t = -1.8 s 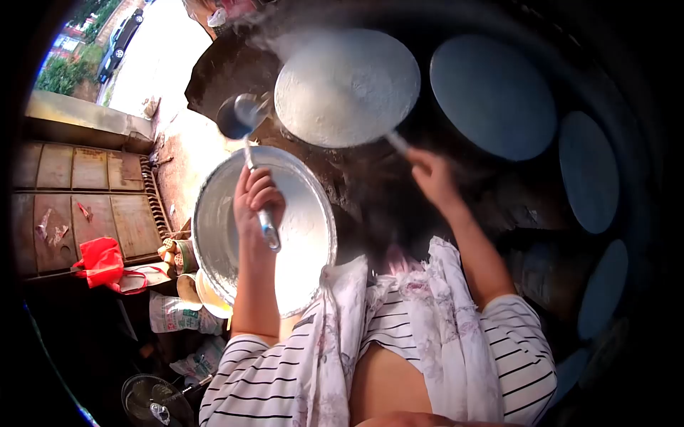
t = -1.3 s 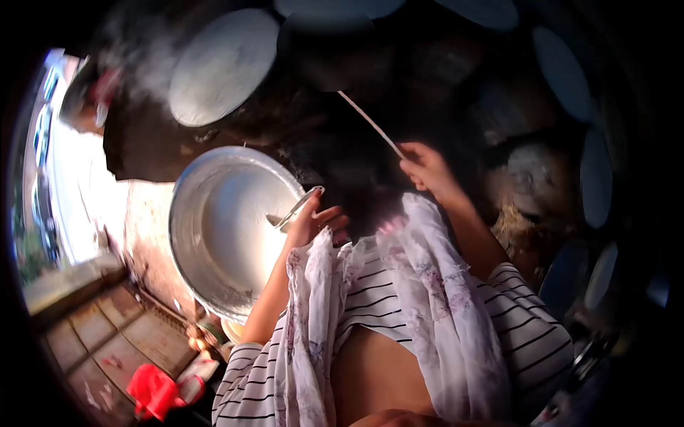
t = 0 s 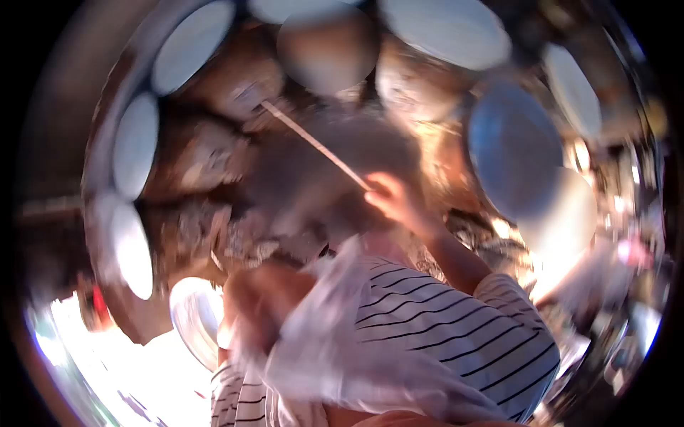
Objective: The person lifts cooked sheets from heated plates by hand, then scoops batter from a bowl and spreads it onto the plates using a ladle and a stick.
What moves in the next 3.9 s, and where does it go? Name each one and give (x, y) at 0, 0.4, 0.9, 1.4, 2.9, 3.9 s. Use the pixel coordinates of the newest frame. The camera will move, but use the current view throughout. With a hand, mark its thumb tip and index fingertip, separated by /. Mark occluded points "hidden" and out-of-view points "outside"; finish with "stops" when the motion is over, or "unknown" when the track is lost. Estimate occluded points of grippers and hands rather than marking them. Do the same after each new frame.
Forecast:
metal ladle: (217, 259) (217, 301) (233, 322) (225, 324) (150, 315) (561, 217)
long flat wooden stick: (318, 147) (214, 216) (194, 302) (202, 301) (182, 290) (537, 235)
left hand: (297, 295)/(314, 286) (203, 284)/(202, 286) (239, 318)/(241, 326) (230, 320)/(227, 322) (149, 326)/(157, 342) (550, 218)/(554, 214)
right hand: (369, 194)/(368, 178) (256, 219)/(245, 211) (197, 285)/(202, 282) (206, 293)/(208, 290) (220, 310)/(214, 293) (506, 247)/(516, 244)

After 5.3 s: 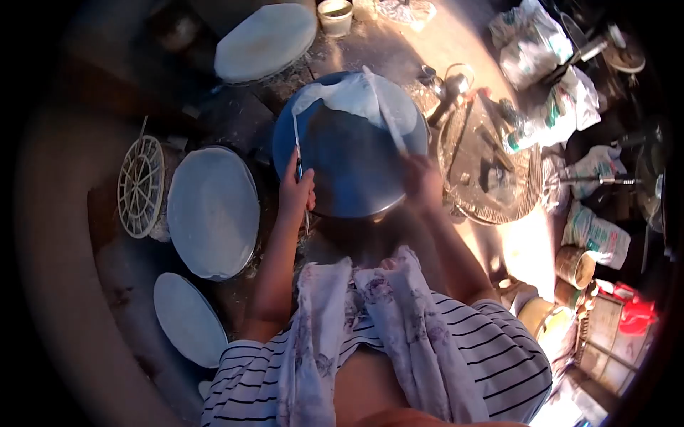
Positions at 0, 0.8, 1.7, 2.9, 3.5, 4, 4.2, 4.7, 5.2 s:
metal ladle: (298, 158) (310, 161) (330, 208) (345, 241) (271, 263) (250, 299) (255, 294) (302, 247) (353, 194)
long flat wooden stick: (389, 120) (352, 101) (334, 93) (381, 162) (286, 205) (359, 191) (330, 217) (398, 180) (400, 204)
left hand: (314, 167)/(300, 147) (309, 188)/(323, 212) (361, 245)/(333, 230) (373, 269)/(345, 253) (304, 293)/(274, 269) (278, 330)/(251, 303) (284, 327)/(259, 299) (330, 287)/(302, 258) (381, 234)/(351, 204)
right hand: (409, 172)/(403, 159) (400, 132)/(386, 124) (385, 112)/(370, 110) (440, 144)/(428, 144) (324, 244)/(322, 231) (358, 236)/(361, 222) (359, 260)/(358, 246) (412, 214)/(408, 205) (448, 225)/(439, 220)

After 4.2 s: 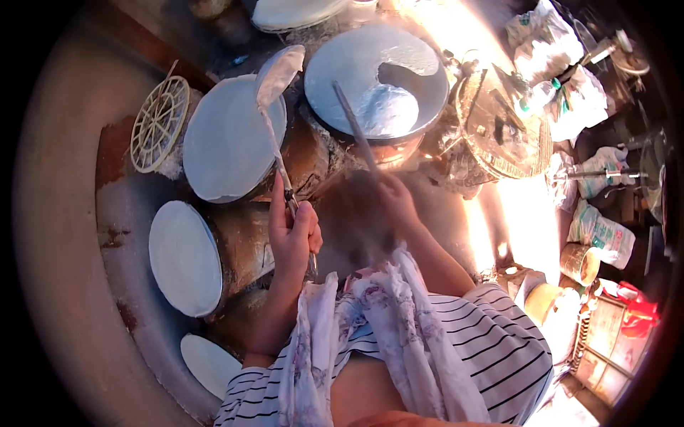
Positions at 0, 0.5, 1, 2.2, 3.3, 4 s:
metal ladle: (280, 160) (340, 115) (391, 76) (416, 67) (380, 80) (406, 110)
long flat wooden stick: (357, 133) (423, 104) (424, 128) (450, 106) (440, 64) (410, 118)
left hand: (305, 203)/(280, 174) (363, 159)/(336, 131) (415, 111)/(387, 88) (432, 88)/(410, 71) (389, 89)/(377, 79) (419, 108)/(415, 113)
right hand: (383, 179)/(382, 168) (436, 134)/(432, 130) (470, 152)/(460, 150) (474, 151)/(468, 130) (471, 93)/(461, 85) (436, 159)/(431, 146)

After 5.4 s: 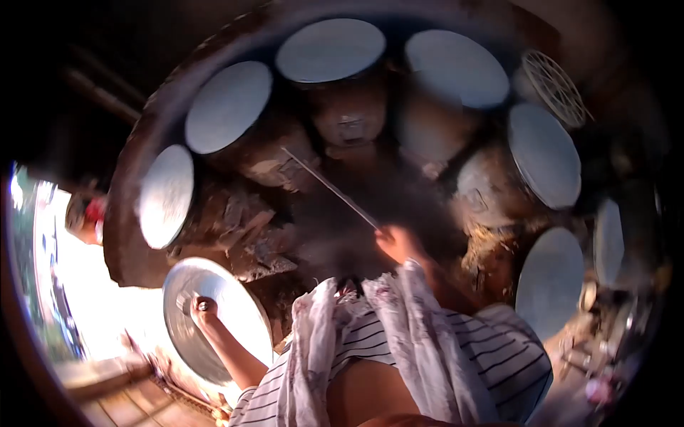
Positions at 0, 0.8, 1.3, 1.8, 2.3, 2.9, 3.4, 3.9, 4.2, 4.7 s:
long flat wooden stick: (333, 190) (547, 127) (546, 170) (548, 91) (546, 75) (598, 199) (590, 183) (615, 207) (628, 194) (634, 185)
round white cooked sheet: (457, 68) (457, 68) (462, 70) (470, 41) (486, 49) (547, 168) (546, 166) (567, 154) (580, 146) (604, 110)
round white cooked sheet: (544, 155) (544, 155) (544, 155) (544, 155) (544, 155) hidden hidden (558, 160) (570, 148) (595, 107)
left hand: (186, 293)/(190, 295) (399, 78)/(409, 68) (424, 73)/(434, 71) (452, 24)/(459, 21) (471, 10)/(479, 8) (529, 171)/(537, 169) (532, 181)/(542, 176) (576, 148)/(578, 143) (608, 127)/(608, 119) (642, 105)/(638, 98)
right hand: (378, 239)/(380, 232) (515, 106)/(513, 118) (515, 137)/(505, 136) (526, 89)/(511, 95) (528, 70)/(528, 79) (575, 213)/(574, 220) (569, 212)/(568, 219) (604, 205)/(598, 215) (620, 195)/(614, 192) (623, 173)/(625, 187)

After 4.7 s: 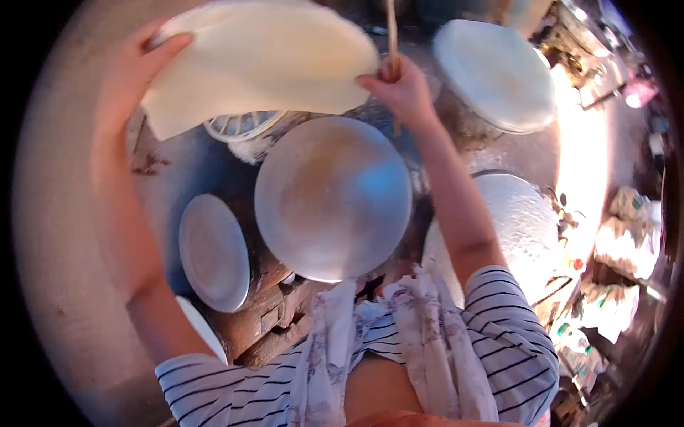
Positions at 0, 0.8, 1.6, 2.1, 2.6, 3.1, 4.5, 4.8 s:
long flat wooden stick: (392, 45) outside (284, 17) (201, 295) outside outside outside outside
round white cooked sheet: (260, 62) (215, 74) (253, 87) stops
round white cooked sheet: (260, 69) (220, 76) (261, 86) hidden hidden hidden hidden hidden
left hand: (187, 37)/(182, 36) (119, 77)/(116, 66) (202, 316)/(198, 310) (309, 412)/(305, 419) outside outside outside outside
right hand: (359, 82)/(389, 80) (261, 59)/(271, 53) (307, 48)/(316, 47) (238, 301)/(247, 297) outside outside outside outside

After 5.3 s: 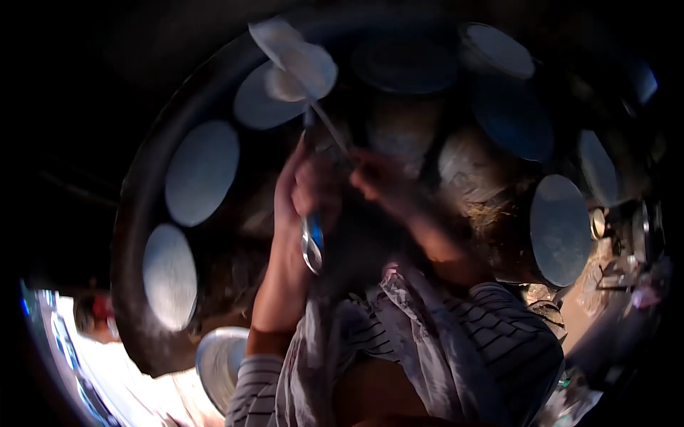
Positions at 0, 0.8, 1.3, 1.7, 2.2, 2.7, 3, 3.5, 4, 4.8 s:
metal ladle: (308, 144) (434, 44) (403, 26) (384, 20) (362, 27) (379, 24) (377, 22) (373, 18) (365, 26) (354, 29)
long flat wooden stick: (315, 107) (459, 60) (437, 38) (434, 33) (432, 37) (412, 23) (444, 23) (410, 29) (406, 33) (407, 39)
left hand: (303, 148)/(297, 162) (437, 46)/(438, 37) (399, 33)/(404, 24) (378, 30)/(382, 19) (364, 31)/(362, 27) (387, 28)/(377, 25) (384, 27)/(373, 23) (383, 22)/(368, 19) (379, 32)/(360, 26) (368, 35)/(350, 31)
right hand: (356, 176)/(351, 156) (449, 87)/(456, 78) (431, 58)/(434, 52) (441, 59)/(440, 49) (437, 59)/(435, 52) (429, 45)/(425, 38) (454, 45)/(450, 39) (435, 42)/(429, 37) (436, 41)/(428, 37) (446, 42)/(437, 39)

